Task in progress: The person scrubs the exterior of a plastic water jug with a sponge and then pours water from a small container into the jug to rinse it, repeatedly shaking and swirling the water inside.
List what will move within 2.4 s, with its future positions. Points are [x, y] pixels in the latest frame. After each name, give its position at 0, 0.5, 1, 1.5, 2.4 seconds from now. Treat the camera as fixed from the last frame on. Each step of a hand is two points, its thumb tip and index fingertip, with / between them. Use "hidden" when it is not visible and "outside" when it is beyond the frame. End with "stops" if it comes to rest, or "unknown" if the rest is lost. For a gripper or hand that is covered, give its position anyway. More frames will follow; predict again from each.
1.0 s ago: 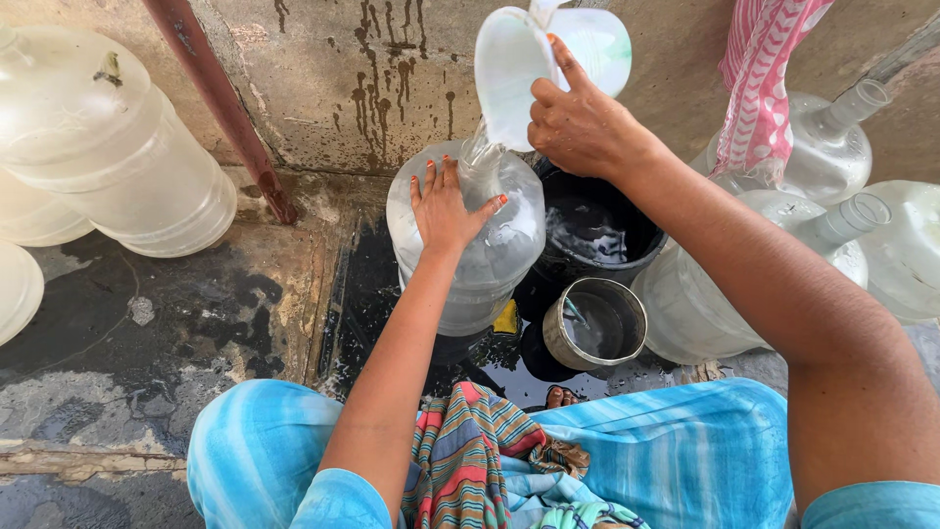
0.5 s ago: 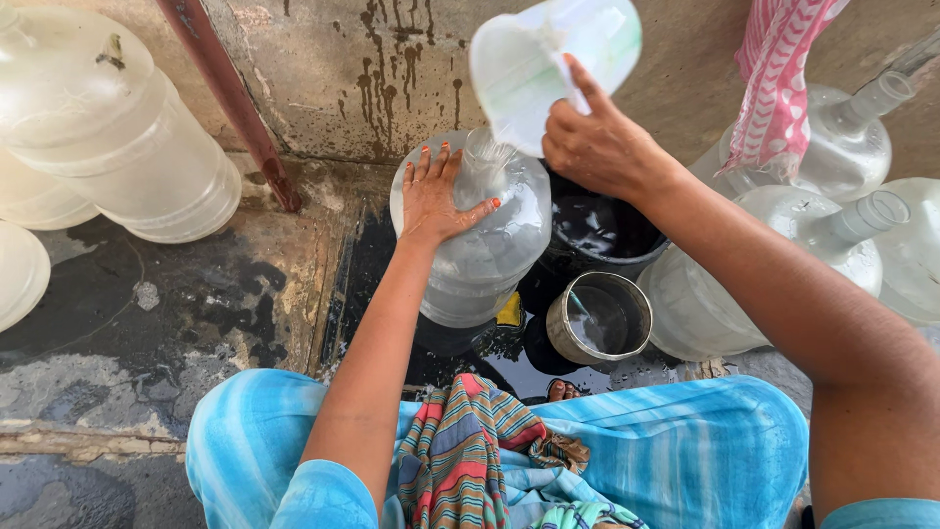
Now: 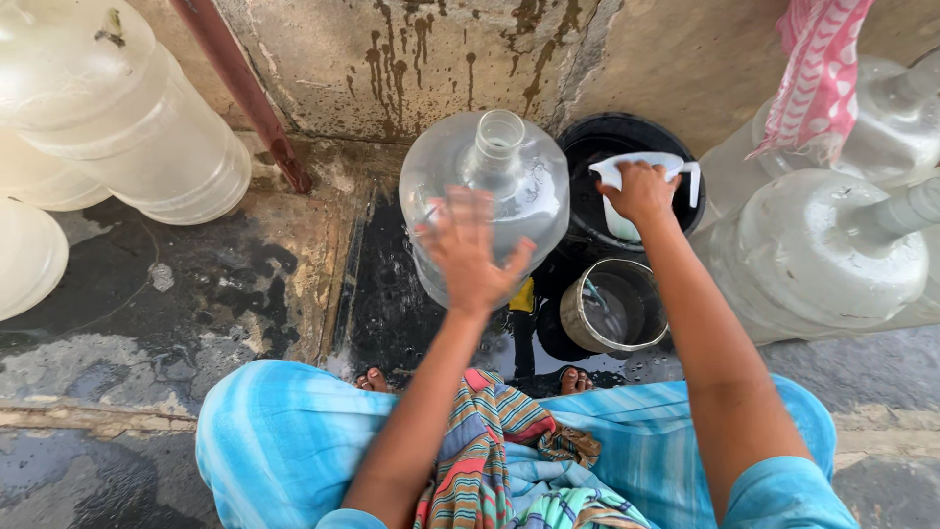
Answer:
large clear plastic water jug: [483, 209] [477, 200] [502, 143] [571, 156] [458, 179]
white plastic mug with handle: [637, 194] [654, 179] stops
left hand: [523, 243]/[476, 196] [421, 260]/[384, 234] [362, 246]/[397, 230] [385, 234]/[407, 217] [340, 129]/[314, 137]
right hand: [594, 179]/[610, 163] [464, 126]/[501, 90] unknown

